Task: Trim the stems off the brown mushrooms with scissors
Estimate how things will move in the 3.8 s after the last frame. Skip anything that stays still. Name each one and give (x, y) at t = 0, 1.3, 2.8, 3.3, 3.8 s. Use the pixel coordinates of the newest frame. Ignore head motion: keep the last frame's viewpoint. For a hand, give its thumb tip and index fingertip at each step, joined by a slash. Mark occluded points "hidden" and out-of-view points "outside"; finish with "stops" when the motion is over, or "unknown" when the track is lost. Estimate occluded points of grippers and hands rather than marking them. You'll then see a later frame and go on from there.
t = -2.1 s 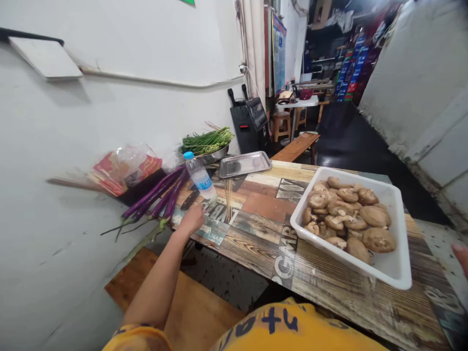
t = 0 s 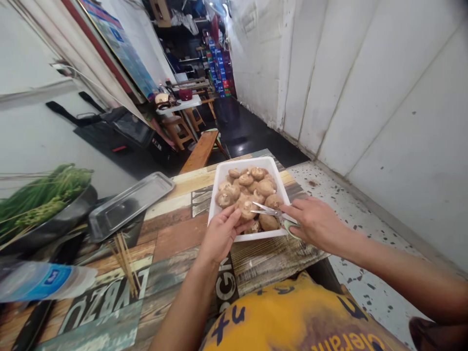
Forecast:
scissors with pale green handles: (278, 214) (279, 211) (278, 216) (276, 213) (276, 195)
brown mushroom: (247, 208) (259, 220) hidden (250, 211) (237, 200)
left hand: (244, 209)/(248, 204) (255, 223)/(257, 205) unknown
right hand: (290, 223)/(283, 211) (298, 204)/(295, 207) (281, 225)/(288, 218) (285, 214)/(290, 212) (290, 197)/(293, 196)

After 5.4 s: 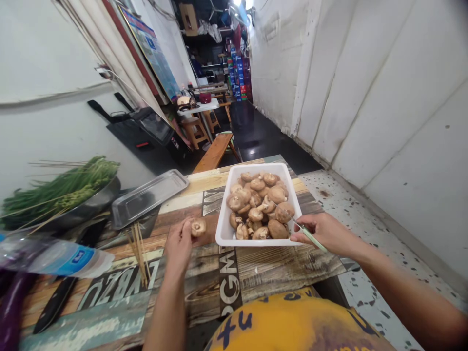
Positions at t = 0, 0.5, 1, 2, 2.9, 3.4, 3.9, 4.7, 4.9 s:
scissors with pale green handles: (304, 231) (296, 219) (287, 219) (282, 212) (286, 215) (298, 192) (284, 219) (285, 225) (288, 220)
brown mushroom: (197, 228) (198, 234) (199, 239) stops
brown mushroom: hidden hidden (252, 202) (263, 207) (264, 215) (256, 220) (252, 211) (259, 215) (253, 214)
left hand: (192, 221)/(196, 218) (225, 204)/(227, 187) (249, 196)/(249, 192) (258, 202)/(257, 197) (261, 210)/(260, 205) (256, 228)/(256, 203) (266, 225)/(247, 198) (274, 224)/(257, 197) (266, 223)/(253, 200)
right hand: (290, 236)/(300, 238) (293, 231)/(298, 225) (291, 225)/(292, 218) (291, 218)/(291, 210) (302, 213)/(303, 219) (309, 189)/(308, 193) (293, 227)/(292, 216) (289, 235)/(301, 230) (296, 232)/(303, 220)

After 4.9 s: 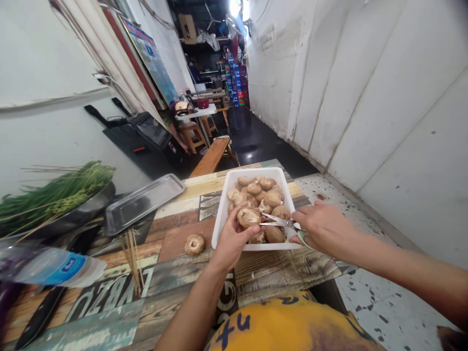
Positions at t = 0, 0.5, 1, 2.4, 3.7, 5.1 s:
scissors with pale green handles: (284, 223) (291, 239) (286, 221) (287, 227) (280, 223) (279, 219)
brown mushroom: (249, 217) (255, 222) (191, 219) (174, 245) stops
left hand: (261, 226)/(249, 204) (262, 236)/(258, 213) (207, 223)/(188, 206) (262, 217)/(255, 216) (270, 225)/(253, 203) (251, 220)/(257, 213)
right hand: (292, 235)/(298, 223) (280, 257)/(295, 255) (287, 235)/(292, 224) (293, 240)/(298, 234) (285, 233)/(292, 223) (297, 209)/(297, 213)

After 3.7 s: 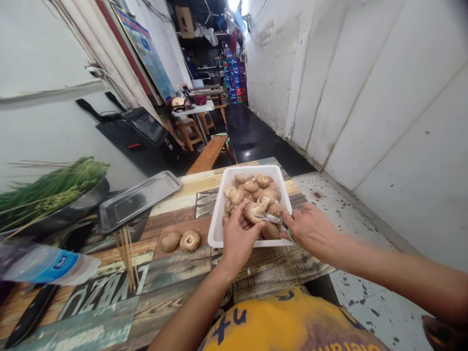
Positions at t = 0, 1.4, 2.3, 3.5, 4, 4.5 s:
scissors with pale green handles: (276, 220) (276, 216) (290, 212) (279, 208) (287, 211) (273, 196)
brown mushroom: (254, 213) (248, 220) (240, 212) (180, 227) (170, 219) (170, 219)
left hand: (266, 222)/(250, 201) (247, 217)/(254, 210) (243, 205)/(243, 211) (176, 218)/(170, 215) (277, 219)/(268, 214) (243, 197)/(253, 200)
right hand: (281, 230)/(288, 220) (293, 206)/(294, 210) (293, 227)/(299, 217) (281, 216)/(283, 205) (278, 217)/(282, 214) (269, 202)/(267, 197)

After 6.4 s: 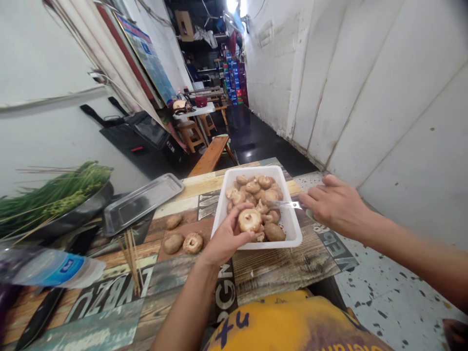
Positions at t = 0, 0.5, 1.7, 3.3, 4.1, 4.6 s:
scissors with pale green handles: (290, 205) (280, 222) (284, 217) (305, 216) (293, 216) (283, 212)
brown mushroom: (249, 221) hidden (251, 211) (194, 220) stops
brown mushroom: (274, 232) (274, 232) (274, 232) hidden (259, 211) (253, 214)
right hand: (303, 203)/(305, 207) (286, 222)/(292, 225) (286, 224)/(297, 218) (295, 228)/(301, 228) (292, 226)/(296, 216) (290, 215)/(297, 213)

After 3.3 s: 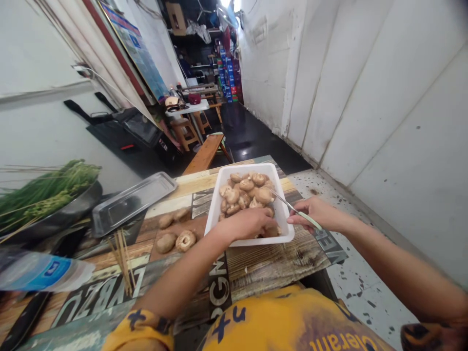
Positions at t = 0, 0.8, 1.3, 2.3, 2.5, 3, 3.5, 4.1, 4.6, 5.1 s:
scissors with pale green handles: (297, 212) (285, 212) (275, 209) (280, 216) (285, 202) (285, 212) (282, 208) (280, 212) (282, 211) (298, 212)
brown mushroom: hidden (252, 207) (246, 211) (257, 219) (255, 215) (254, 201) (253, 200) (259, 205) (231, 209) hidden
left hand: (264, 230)/(279, 230) (246, 201)/(255, 199) (241, 194)/(254, 207) (253, 201)/(260, 221) (252, 205)/(263, 210) (255, 205)/(250, 187) (257, 209)/(250, 186) (262, 213)/(252, 191) (235, 213)/(226, 196) (195, 220)/(194, 213)
right hand: (287, 223)/(293, 224) (284, 222)/(289, 212) (282, 211)/(289, 209) (288, 220)/(299, 218) (294, 204)/(301, 201) (287, 226)/(300, 220) (299, 207)/(302, 211) (286, 221)/(300, 216) (279, 224)/(288, 217) (289, 216)/(297, 215)

